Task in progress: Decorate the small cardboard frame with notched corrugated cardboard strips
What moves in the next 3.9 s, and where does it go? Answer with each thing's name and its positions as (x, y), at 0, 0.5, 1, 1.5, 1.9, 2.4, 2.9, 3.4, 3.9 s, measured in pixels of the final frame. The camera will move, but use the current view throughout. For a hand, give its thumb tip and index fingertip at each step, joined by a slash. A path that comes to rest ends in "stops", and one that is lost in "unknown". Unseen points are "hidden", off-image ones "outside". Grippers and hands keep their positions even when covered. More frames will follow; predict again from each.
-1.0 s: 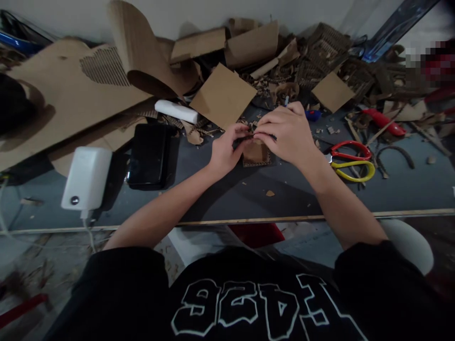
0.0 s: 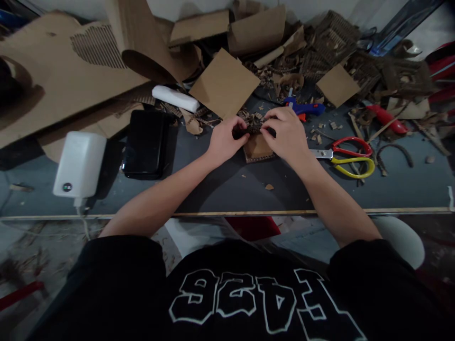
red and yellow handled scissors: (327, 153) (327, 153) (327, 153) (327, 153) (327, 153) (327, 153) (327, 153) (326, 154) (321, 129)
notched corrugated cardboard strip: (253, 129) (253, 133) (253, 133) (252, 134) (252, 132) (246, 121) (251, 122) (250, 122) (247, 118)
left hand: (244, 137)/(246, 130) (246, 135)/(248, 133) (244, 137)/(244, 135) (243, 137)/(242, 135) (244, 136)/(243, 133) (252, 130)/(251, 132) (255, 128)/(254, 133) (254, 124)/(252, 129) (248, 113)/(247, 123)
right hand: (263, 128)/(260, 133) (259, 135)/(253, 136) (262, 136)/(259, 141) (260, 135)/(254, 133) (259, 135)/(255, 136) (246, 129)/(255, 130) (363, 167)/(353, 159) (351, 161)/(343, 152) (338, 145)/(308, 155)

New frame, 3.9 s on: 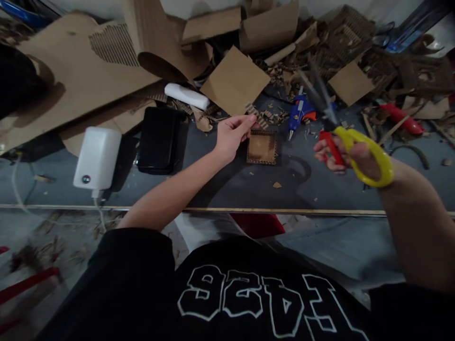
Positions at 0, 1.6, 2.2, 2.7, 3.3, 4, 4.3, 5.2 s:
red and yellow handled scissors: (337, 128) hidden (289, 154) stops
notched corrugated cardboard strip: (257, 117) (254, 120) (255, 122) (259, 127) (261, 125) (265, 133) (263, 131) (263, 130)
left hand: (258, 112)/(257, 121) (264, 121)/(261, 131) (260, 121)/(256, 135) (265, 131)/(259, 140) (260, 115)/(253, 131) (263, 123)/(256, 136) (263, 120)/(256, 135) (260, 119)/(254, 135)

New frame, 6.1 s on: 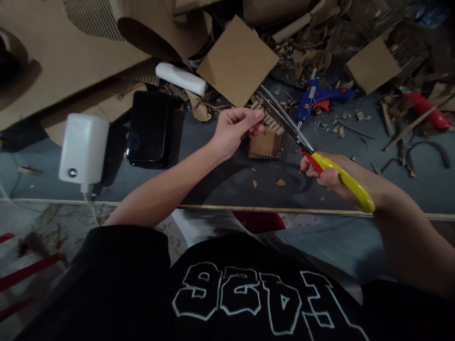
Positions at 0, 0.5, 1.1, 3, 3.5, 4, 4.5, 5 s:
red and yellow handled scissors: (309, 149) (303, 156) (301, 156) (370, 143) (373, 116) (318, 156) (310, 159) (308, 157)
notched corrugated cardboard strip: (269, 119) (271, 128) (270, 127) (251, 103) (262, 107) (270, 125) (269, 125) (267, 121)
left hand: (271, 105)/(260, 126) (274, 115)/(261, 131) (268, 107)/(257, 123) (242, 84)/(239, 99) (264, 105)/(254, 103) (269, 119)/(259, 119) (262, 122)/(260, 120) (265, 120)/(260, 121)
right hand: (321, 174)/(308, 178) (302, 175)/(305, 182) (298, 178)/(302, 182) (358, 163)/(375, 141) (345, 137)/(335, 149) (313, 182)/(314, 191) (303, 173)/(304, 190) (295, 180)/(309, 187)

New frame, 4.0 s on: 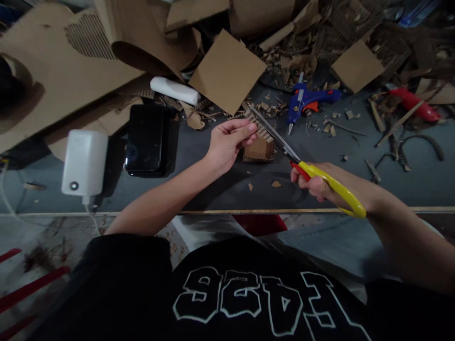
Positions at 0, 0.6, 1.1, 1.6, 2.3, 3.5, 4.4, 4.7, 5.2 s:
red and yellow handled scissors: (296, 159) (287, 162) (285, 160) (284, 160) (346, 149) (334, 153) stops
notched corrugated cardboard strip: (261, 129) (261, 129) (258, 125) (257, 128) (238, 106) (245, 135) (232, 111) (233, 126) (239, 128)
blue hot glue gun: (306, 98) (306, 98) (306, 98) (306, 98) (306, 98) (314, 84) (294, 93) (282, 90) (273, 98)
left hand: (259, 123)/(249, 124) (254, 126)/(251, 125) (256, 125)/(251, 126) (255, 121)/(242, 124) (239, 105)/(236, 105) (252, 136)/(255, 134) (240, 107)/(243, 108) (246, 117)/(246, 112) (249, 120)/(246, 119)
right hand: (302, 182)/(308, 190) (292, 174)/(299, 190) (285, 181)/(304, 187) (291, 183)/(294, 183) (339, 165)/(343, 147) (315, 100)/(321, 84) (292, 110)/(298, 95) (280, 106)/(285, 80) (277, 109)/(273, 84)

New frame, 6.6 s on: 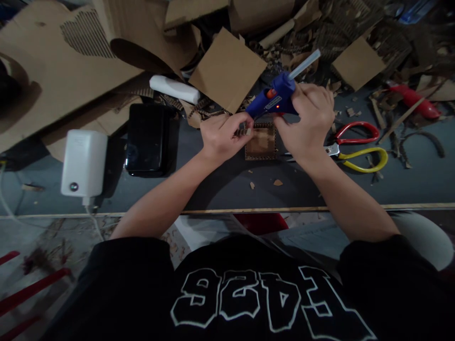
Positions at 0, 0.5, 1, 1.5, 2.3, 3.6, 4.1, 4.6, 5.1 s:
notched corrugated cardboard strip: (241, 129) (238, 123) (239, 124) (242, 132) (242, 129) (229, 107) (230, 104) (231, 108) (224, 102)
blue hot glue gun: (275, 97) (305, 77) (311, 74) (308, 76) (308, 76) (304, 80) (305, 79) stops
left hand: (245, 123)/(245, 124) (248, 120)/(245, 117) (243, 129)/(248, 124) (245, 132)/(251, 128) (244, 134)/(240, 135) (230, 108)/(238, 112) (235, 100)/(238, 117) (242, 105)/(241, 110) (233, 100)/(234, 101)
right hand: (274, 109)/(274, 84) (293, 95)/(305, 76) (296, 88)/(309, 77) (294, 92)/(309, 86) (293, 97)/(310, 89) (291, 99)/(305, 85) (292, 98)/(304, 83) (294, 98)/(306, 84) (293, 99)/(306, 87)

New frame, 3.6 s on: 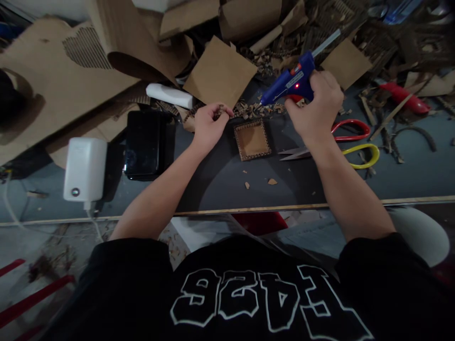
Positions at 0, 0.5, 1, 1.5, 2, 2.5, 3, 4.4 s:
blue hot glue gun: (294, 81) (295, 80) (296, 78) (297, 79) (287, 88) (278, 94) (271, 99) (275, 96)
left hand: (224, 111)/(232, 114) (228, 103)/(232, 119) (235, 107)/(235, 113) (227, 103)/(228, 104) (240, 141)/(231, 127) (242, 139)/(235, 122) stops
right hand: (283, 100)/(295, 86) (283, 99)/(294, 84) (285, 99)/(296, 85) (285, 100)/(296, 88) (278, 105)/(286, 91) (275, 109)/(275, 87) (271, 113)/(267, 93) (276, 110)/(274, 98)

